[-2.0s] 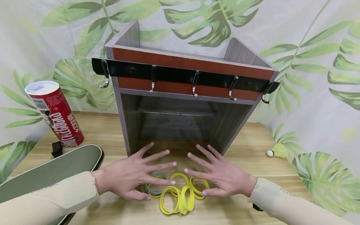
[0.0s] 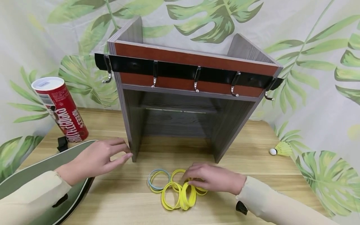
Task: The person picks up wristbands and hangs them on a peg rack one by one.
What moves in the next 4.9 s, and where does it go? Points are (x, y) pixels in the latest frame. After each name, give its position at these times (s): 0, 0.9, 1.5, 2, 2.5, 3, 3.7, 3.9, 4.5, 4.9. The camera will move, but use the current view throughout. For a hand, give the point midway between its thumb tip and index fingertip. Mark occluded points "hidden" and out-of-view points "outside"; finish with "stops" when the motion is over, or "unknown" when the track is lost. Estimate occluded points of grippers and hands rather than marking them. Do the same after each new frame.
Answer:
yellow wristband: (187, 196) (188, 196) (189, 195) (188, 193) (187, 192) (172, 180) (132, 145) (119, 127) (109, 93) (113, 93)
left hand: (125, 155) (133, 145) stops
right hand: (178, 182) (180, 183) (184, 182) (186, 180) (185, 177) (169, 167) (141, 134) (133, 122) (125, 102) (125, 105)

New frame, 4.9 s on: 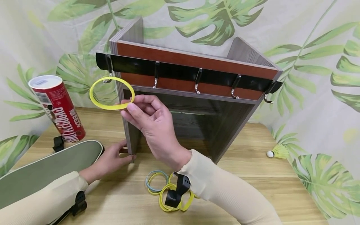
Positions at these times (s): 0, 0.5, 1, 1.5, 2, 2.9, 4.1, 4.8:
yellow wristband: (186, 199) (186, 199) (186, 199) (186, 199) (186, 199) (187, 197) (176, 174) (159, 120)
right hand: (125, 105) (121, 110) (137, 123) (161, 160) (177, 179) (178, 186) (176, 163) (167, 117)

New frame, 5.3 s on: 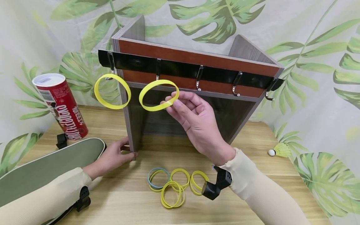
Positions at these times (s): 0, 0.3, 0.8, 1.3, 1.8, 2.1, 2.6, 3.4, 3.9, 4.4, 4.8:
yellow wristband: (172, 194) (172, 194) (172, 194) (172, 194) (172, 194) (172, 194) (172, 194) (172, 195) (172, 193) (170, 193) (166, 188)
right hand: (169, 101) (168, 101) (164, 108) (163, 109) (165, 117) (165, 135) (168, 171) (168, 182) (166, 180) (164, 179) (164, 176)

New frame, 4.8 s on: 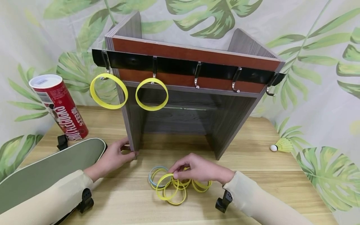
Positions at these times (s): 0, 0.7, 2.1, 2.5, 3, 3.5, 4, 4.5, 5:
yellow wristband: (167, 187) (172, 146) (193, 98) stops
right hand: (165, 174) (177, 139) (199, 107) (197, 107) (188, 119) (169, 164) (169, 178) (168, 179) (169, 176)

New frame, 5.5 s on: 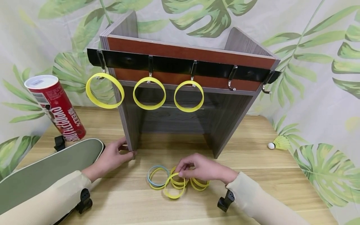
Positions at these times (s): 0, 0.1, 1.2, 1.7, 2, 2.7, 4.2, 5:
yellow wristband: (175, 186) (177, 181) (215, 116) (226, 97) stops
right hand: (172, 173) (174, 169) (222, 110) (232, 98) (227, 103) (219, 112) (196, 168) (198, 165)

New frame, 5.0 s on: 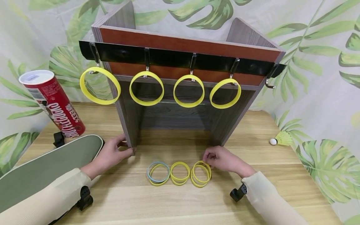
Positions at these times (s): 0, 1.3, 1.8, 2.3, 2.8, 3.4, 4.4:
yellow wristband: (201, 172) (209, 154) (237, 128) (273, 99) (269, 96) (262, 97) (262, 97)
right hand: (198, 161) (212, 144) (244, 120) (283, 96) (279, 99) (266, 105) (199, 142)

